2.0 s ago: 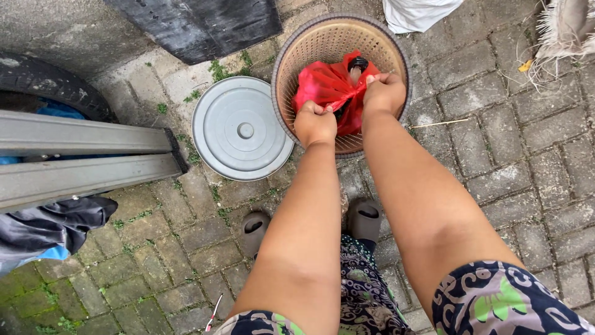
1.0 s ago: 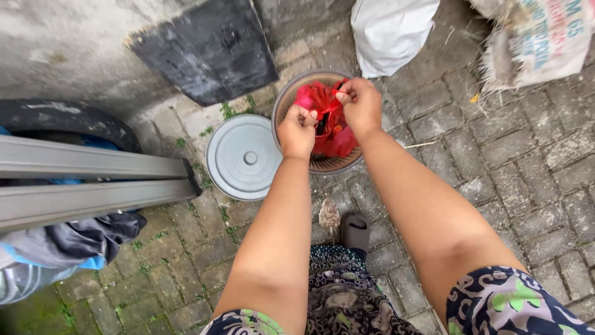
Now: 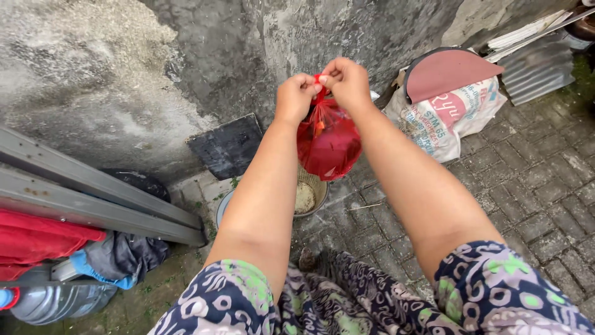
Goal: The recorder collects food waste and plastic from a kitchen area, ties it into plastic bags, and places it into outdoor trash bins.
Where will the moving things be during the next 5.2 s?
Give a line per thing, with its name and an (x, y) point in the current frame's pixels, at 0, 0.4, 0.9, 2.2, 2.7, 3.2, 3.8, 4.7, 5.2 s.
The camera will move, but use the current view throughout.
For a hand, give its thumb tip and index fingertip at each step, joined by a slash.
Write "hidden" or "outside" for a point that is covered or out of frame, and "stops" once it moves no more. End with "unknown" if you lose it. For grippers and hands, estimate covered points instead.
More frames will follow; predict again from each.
red plastic bag of waste: (328, 138) (351, 140) (404, 135) outside outside outside outside outside outside
left hand: (318, 88)/(315, 88) (351, 60)/(351, 57) (436, 48)/(439, 47) outside outside outside outside outside outside
right hand: (322, 77)/(325, 76) (357, 60)/(362, 57) (441, 59)/(450, 57) outside outside outside outside outside outside

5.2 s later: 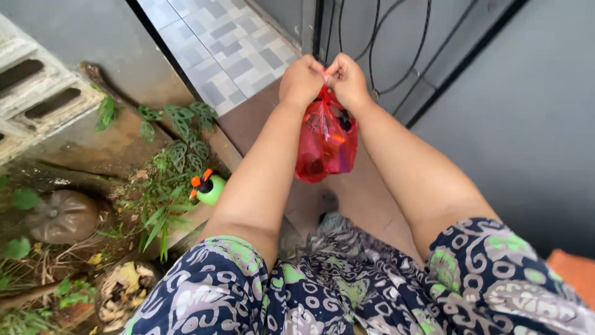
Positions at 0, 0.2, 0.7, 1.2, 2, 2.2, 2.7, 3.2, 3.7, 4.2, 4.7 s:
red plastic bag of waste: (326, 139) (328, 91) (305, 2) outside outside outside outside outside outside outside outside
left hand: (323, 76)/(319, 73) (320, 30)/(318, 29) outside outside outside outside outside outside outside outside outside
right hand: (324, 81)/(330, 78) (320, 37)/(326, 33) outside outside outside outside outside outside outside outside outside

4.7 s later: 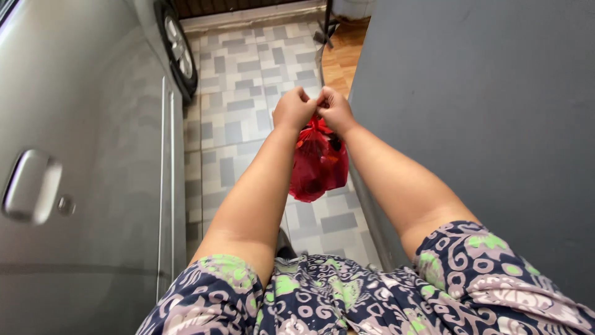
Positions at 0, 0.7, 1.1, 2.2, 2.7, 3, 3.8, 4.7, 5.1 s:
red plastic bag of waste: (319, 161) (297, 48) outside outside outside outside outside outside outside
left hand: (312, 102)/(307, 104) outside outside outside unknown
right hand: (311, 108)/(317, 106) (295, 1)/outside outside outside unknown

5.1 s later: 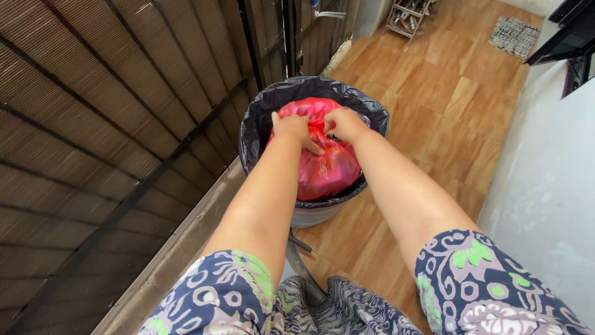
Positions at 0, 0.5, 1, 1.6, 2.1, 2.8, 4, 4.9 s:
red plastic bag of waste: (321, 154) (317, 155) (311, 162) (318, 159) (338, 181) stops
dark grey round drum lid: (451, 294) (451, 294) (451, 294) (451, 294) (451, 294) (451, 294) (475, 308) (527, 271)
left hand: (318, 157)/(304, 126) (315, 158)/(303, 128) (308, 163)/(298, 134) (315, 163)/(299, 126) (323, 159)/(323, 119) (532, 270)/(548, 241) (457, 291)/(464, 287) (500, 253)/(502, 251)
right hand: (328, 134)/(328, 129) (325, 140)/(323, 138) (318, 151)/(319, 146) (325, 135)/(325, 132) (357, 151)/(357, 143) outside (488, 296)/(489, 289) (534, 269)/(540, 261)

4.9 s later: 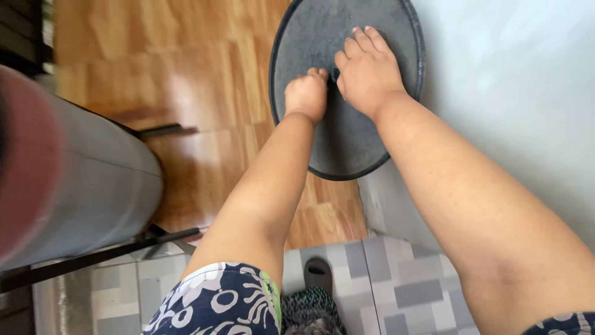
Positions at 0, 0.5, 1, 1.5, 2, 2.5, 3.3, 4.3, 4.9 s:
dark grey round drum lid: (346, 82) (185, 22) hidden outside outside outside outside outside outside

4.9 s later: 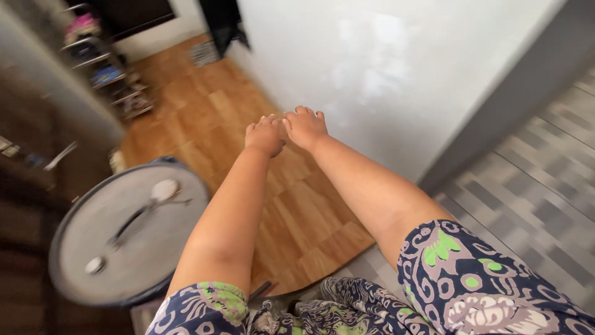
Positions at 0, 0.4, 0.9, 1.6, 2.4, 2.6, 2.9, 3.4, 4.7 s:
left hand: (285, 144)/(279, 120) (464, 201)/(465, 169) outside outside outside outside outside outside outside
right hand: (288, 122)/(286, 117) (488, 187)/(482, 181) outside outside outside outside outside outside outside

